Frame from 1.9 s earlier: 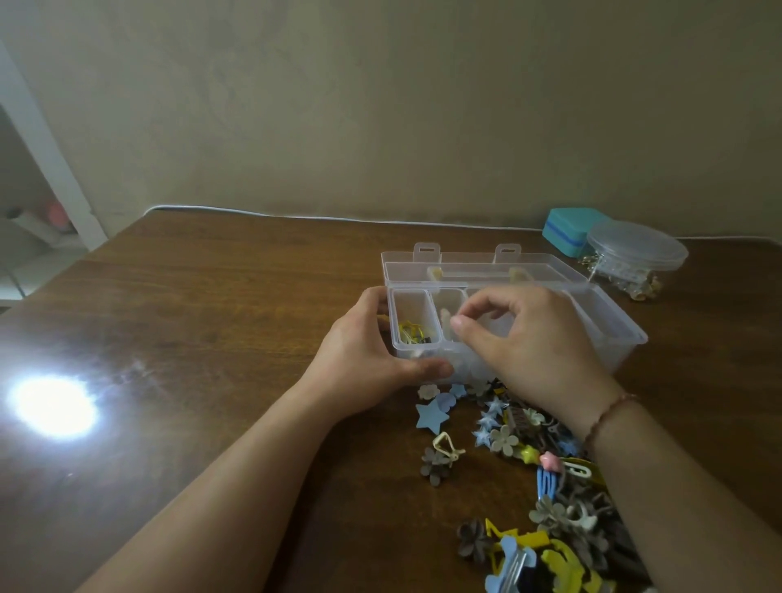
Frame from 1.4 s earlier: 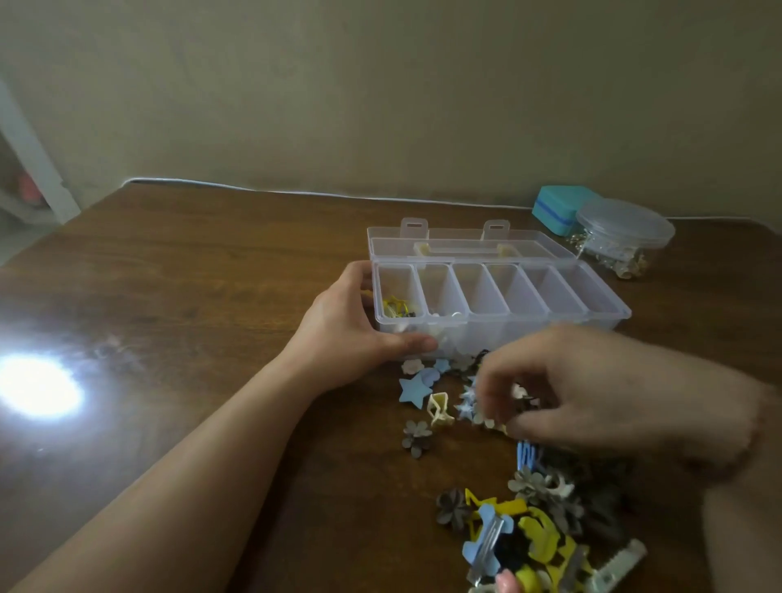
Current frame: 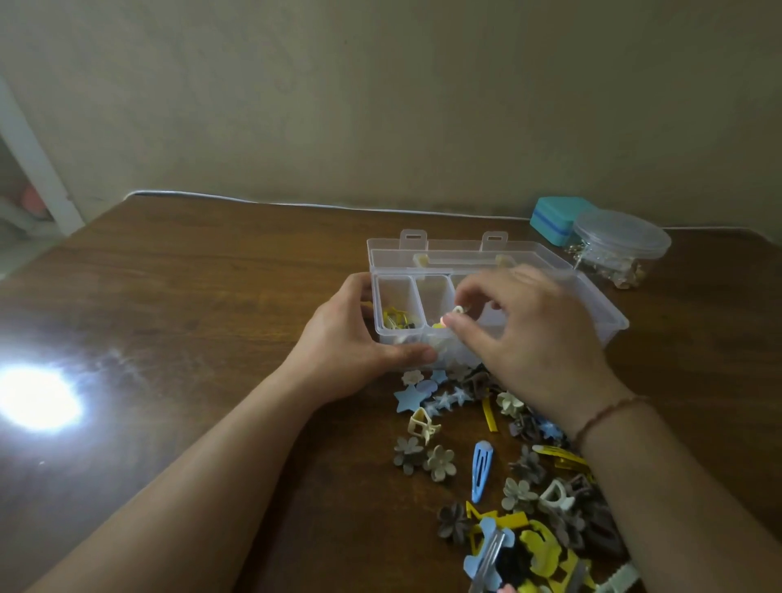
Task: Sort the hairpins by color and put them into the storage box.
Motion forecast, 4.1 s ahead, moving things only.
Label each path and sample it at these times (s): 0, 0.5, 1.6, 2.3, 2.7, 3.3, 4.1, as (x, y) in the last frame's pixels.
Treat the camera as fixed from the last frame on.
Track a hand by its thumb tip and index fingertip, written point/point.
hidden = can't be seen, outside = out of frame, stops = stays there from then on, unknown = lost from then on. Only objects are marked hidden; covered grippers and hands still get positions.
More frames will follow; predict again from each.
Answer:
yellow snap hair clip: (560, 455) (560, 455) (560, 455) (566, 450) (473, 291) hidden hidden
right hand: (443, 315)/(453, 309) (471, 466)/(432, 435) (511, 303)/(512, 312) (538, 404)/(505, 399) (477, 296)/(472, 281) (538, 392)/(532, 388) (535, 417)/(543, 406)

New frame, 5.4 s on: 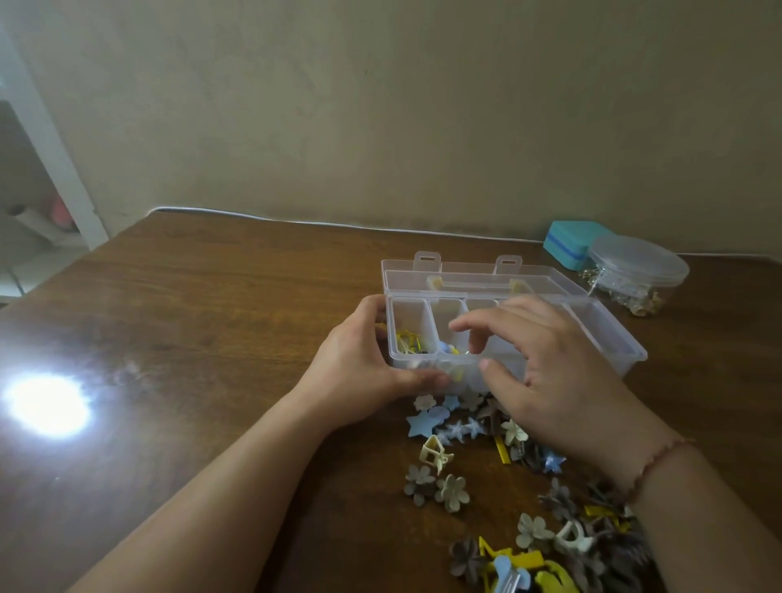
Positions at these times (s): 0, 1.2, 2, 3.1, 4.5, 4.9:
yellow bar hair clip: (505, 446) (505, 446) (505, 446) (511, 401) (474, 357) (488, 430)
right hand: (480, 356)/(446, 326) (495, 418)/(478, 403) (461, 447)/(461, 425) (503, 393)/(480, 381) (480, 336)/(486, 327) (496, 410)/(482, 406)

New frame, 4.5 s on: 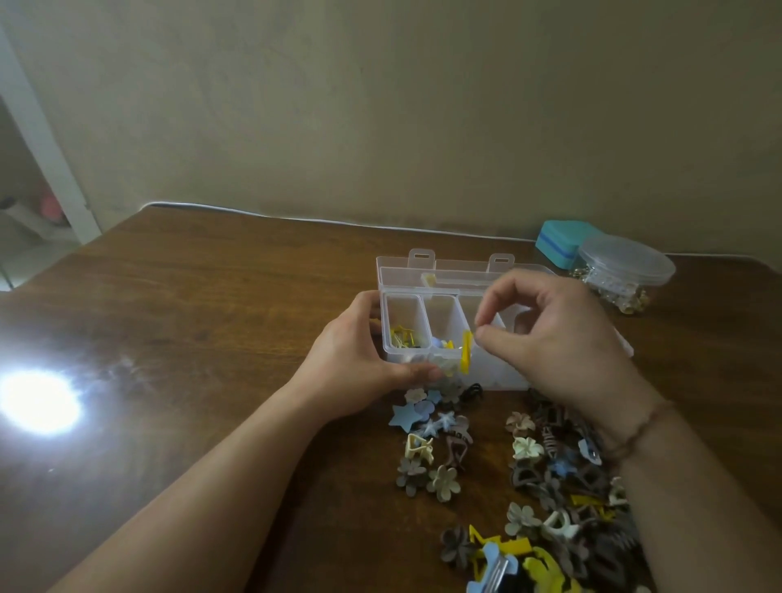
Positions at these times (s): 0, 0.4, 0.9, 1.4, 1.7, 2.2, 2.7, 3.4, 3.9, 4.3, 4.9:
yellow bar hair clip: (466, 351) (478, 421) (465, 420) (462, 317) (445, 341) (445, 341) (445, 341) hidden hidden hidden hidden
light blue metal-backed hair clip: (494, 571) (494, 571) (494, 571) (494, 571) (494, 571) (463, 538) (451, 304) (440, 340) stops
yellow hollow star hair clip: (500, 544) (500, 544) (500, 544) (500, 544) (500, 544) (500, 544) (500, 544) (484, 533) (472, 299) (448, 334) (448, 334)
right hand: (472, 330)/(478, 322) (487, 403)/(473, 398) (462, 409)/(433, 391) (467, 319)/(463, 305) (467, 405)/(459, 401) (464, 545)/(449, 511) (453, 311)/(463, 316) (465, 567)/(438, 512) (473, 301)/(470, 288) (462, 335)/(444, 325) outside

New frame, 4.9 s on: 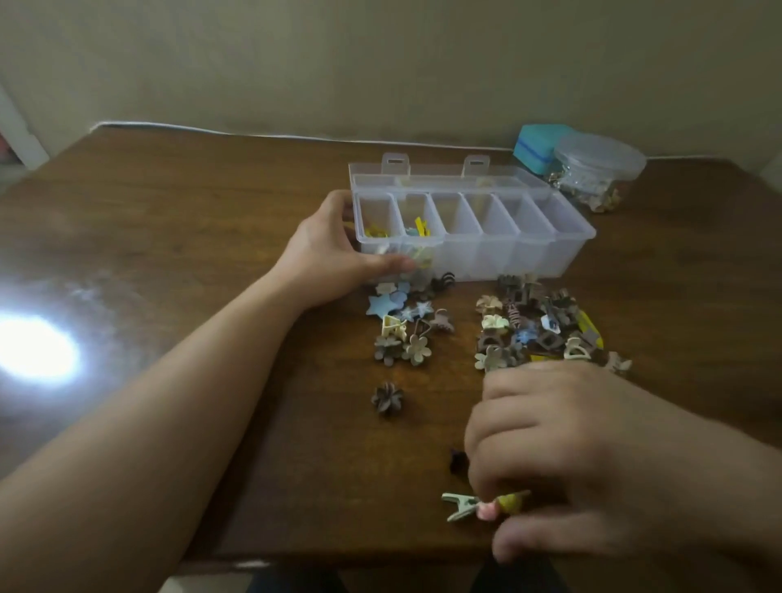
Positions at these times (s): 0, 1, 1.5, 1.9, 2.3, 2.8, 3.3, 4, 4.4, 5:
mint hair clip with pink and yellow beads: (487, 509) (379, 226) stops
pale blue and silver hair clip: (550, 323) (550, 323) (550, 323) (549, 317) (556, 315) (540, 310) (452, 208) (438, 233) hidden hidden
yellow oval hair clip: (590, 329) (590, 329) (590, 329) (590, 329) (590, 329) (590, 329) (595, 326) (601, 322) (624, 312) (450, 247)
right hand: (485, 559)/(483, 509) (446, 182)/(442, 193) (547, 305)/(503, 286) (553, 316)/(550, 303) (548, 303)/(553, 299) (544, 317)/(548, 311) (447, 208)/(461, 211) (589, 340)/(579, 298) (614, 301)/(623, 291) (464, 198)/(453, 181)

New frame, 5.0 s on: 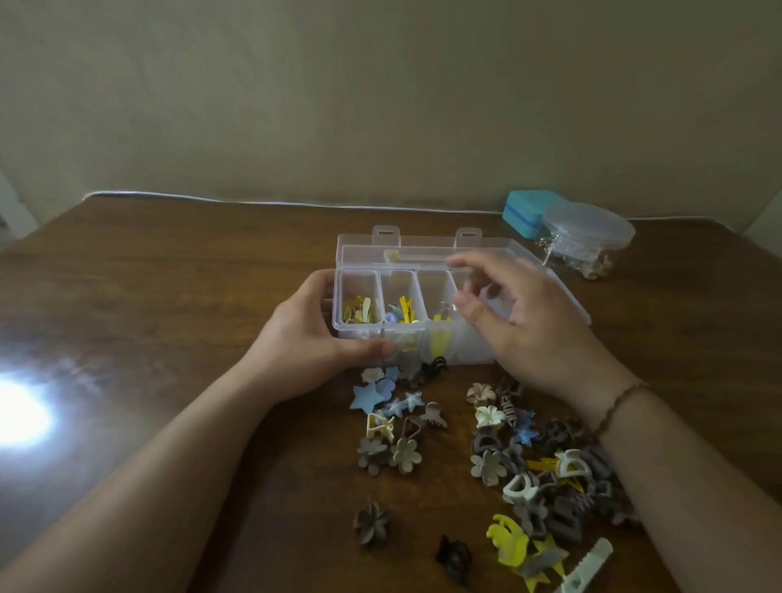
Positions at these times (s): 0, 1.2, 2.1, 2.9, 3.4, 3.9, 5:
golden yellow openwork hair clip: (552, 470) (532, 440) (441, 336) stops
yellow double-star hair clip: (541, 562) (541, 562) (541, 562) (504, 528) (458, 403) (430, 317) (430, 317)
yellow animal-shaped hair clip: (507, 540) (507, 540) (511, 542) (468, 454) stops
right hand: (453, 287)/(440, 267) (525, 456)/(521, 431) (521, 585)/(489, 509) (468, 524)/(441, 465) (471, 408)/(461, 403) (422, 380)/(413, 369) (452, 311)/(445, 294)

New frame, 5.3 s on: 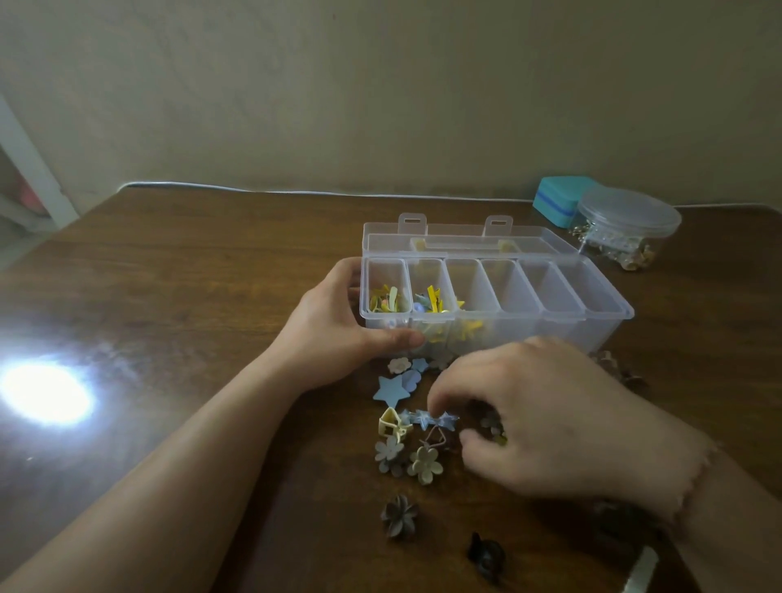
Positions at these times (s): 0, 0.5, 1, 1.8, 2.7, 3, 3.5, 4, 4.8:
blue triple-star hair clip: (426, 419) (477, 311) (488, 277) (465, 302) (465, 302) (465, 302) (465, 302) hidden hidden
yellow animal-shaped hair clip: (506, 450) (506, 450) (506, 450) (498, 446) (481, 307) stops
large blue star hair clip: (395, 388) (395, 388) (395, 388) (395, 388) (390, 391) (398, 402) (478, 271) (461, 294) (461, 294)
right hand: (440, 432)/(411, 402) (487, 308)/(498, 290) (484, 285)/(491, 266) (493, 463)/(479, 439) (442, 398)/(384, 378) (432, 414)/(390, 405) (488, 279)/(481, 253) (514, 315)/(502, 296) (576, 409)/(555, 394)

